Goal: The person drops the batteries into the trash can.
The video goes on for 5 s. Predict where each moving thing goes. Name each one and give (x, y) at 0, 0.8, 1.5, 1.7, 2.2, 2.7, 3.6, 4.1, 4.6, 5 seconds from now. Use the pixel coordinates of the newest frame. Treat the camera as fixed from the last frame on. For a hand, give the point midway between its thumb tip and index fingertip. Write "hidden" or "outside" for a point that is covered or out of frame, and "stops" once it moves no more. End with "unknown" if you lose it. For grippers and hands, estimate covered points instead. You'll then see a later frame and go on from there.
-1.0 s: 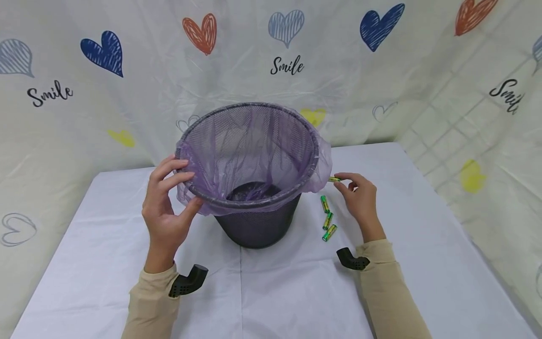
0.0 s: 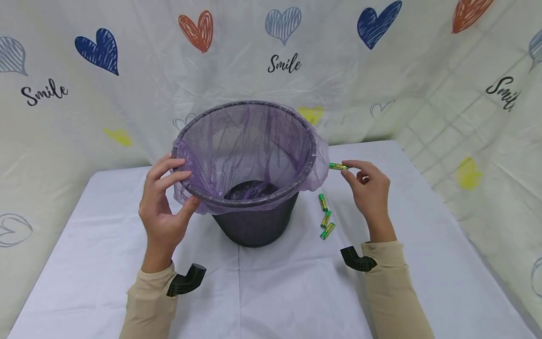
green and gold battery: (338, 167) (340, 162) (345, 159) (349, 158) (352, 157) (355, 157) (354, 153) (346, 150) (330, 151) (323, 151)
right hand: (351, 166) (355, 163) (363, 160) (366, 160) (371, 159) (374, 160) (374, 154) (367, 151) (351, 151) (342, 151)

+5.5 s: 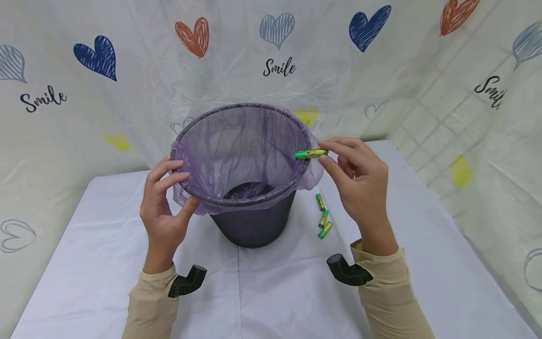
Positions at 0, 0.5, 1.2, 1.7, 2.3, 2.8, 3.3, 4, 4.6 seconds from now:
right hand: (329, 152) (328, 153) (327, 154) (330, 153) (334, 152) (335, 154) (344, 159) (346, 162) (347, 165)

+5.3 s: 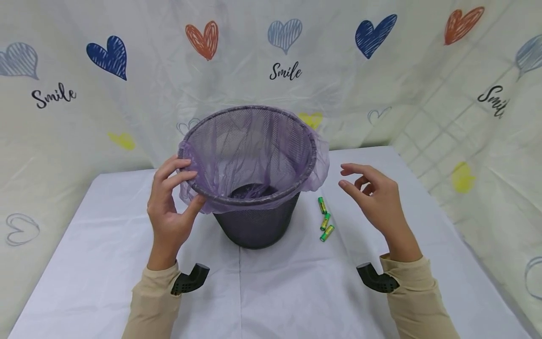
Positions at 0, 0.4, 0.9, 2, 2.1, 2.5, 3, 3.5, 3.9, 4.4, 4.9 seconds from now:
right hand: (349, 176) (347, 180) (342, 182) (336, 191) (336, 191) (335, 194) (333, 196) (332, 199) (332, 200) (331, 202) (329, 204)

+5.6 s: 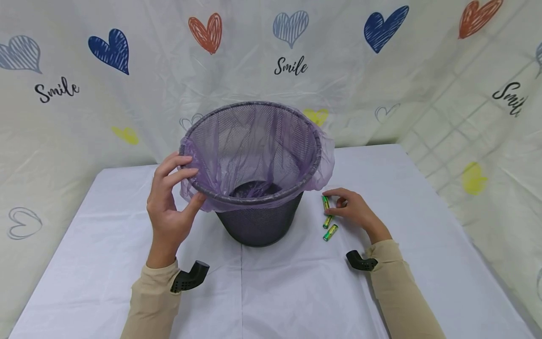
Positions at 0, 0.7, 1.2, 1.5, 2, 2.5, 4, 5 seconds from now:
green and gold battery: (326, 202) (327, 201) (330, 196) (332, 193) (333, 190) (339, 186) (341, 182) (345, 175)
right hand: (332, 204) (334, 201) (336, 197) (338, 194) (340, 191) (345, 187) (349, 184) (354, 176)

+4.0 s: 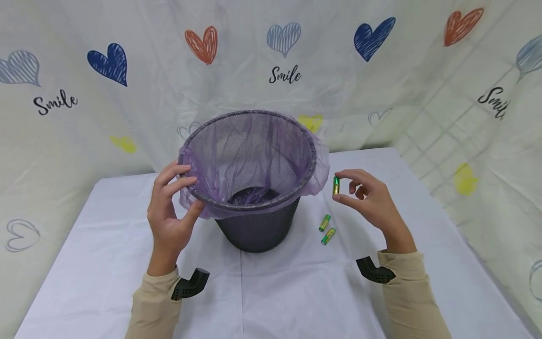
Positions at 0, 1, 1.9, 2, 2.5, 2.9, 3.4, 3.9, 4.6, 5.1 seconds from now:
green and gold battery: (336, 186) (339, 178) (340, 172) (340, 171) (340, 169) (337, 168) (333, 165) (327, 164) (320, 163) (314, 161)
right hand: (344, 187) (348, 180) (350, 175) (350, 174) (350, 172) (348, 170) (343, 168) (338, 166) (330, 165) (323, 162)

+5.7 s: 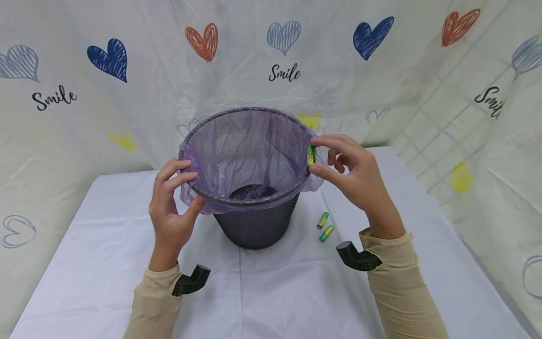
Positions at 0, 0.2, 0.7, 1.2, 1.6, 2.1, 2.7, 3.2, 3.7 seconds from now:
green and gold battery: (311, 156) (287, 184) hidden hidden hidden hidden hidden hidden hidden
right hand: (320, 156) (322, 156) (331, 157) (336, 163) (341, 166) (345, 170) (346, 177) (347, 183) (347, 188)

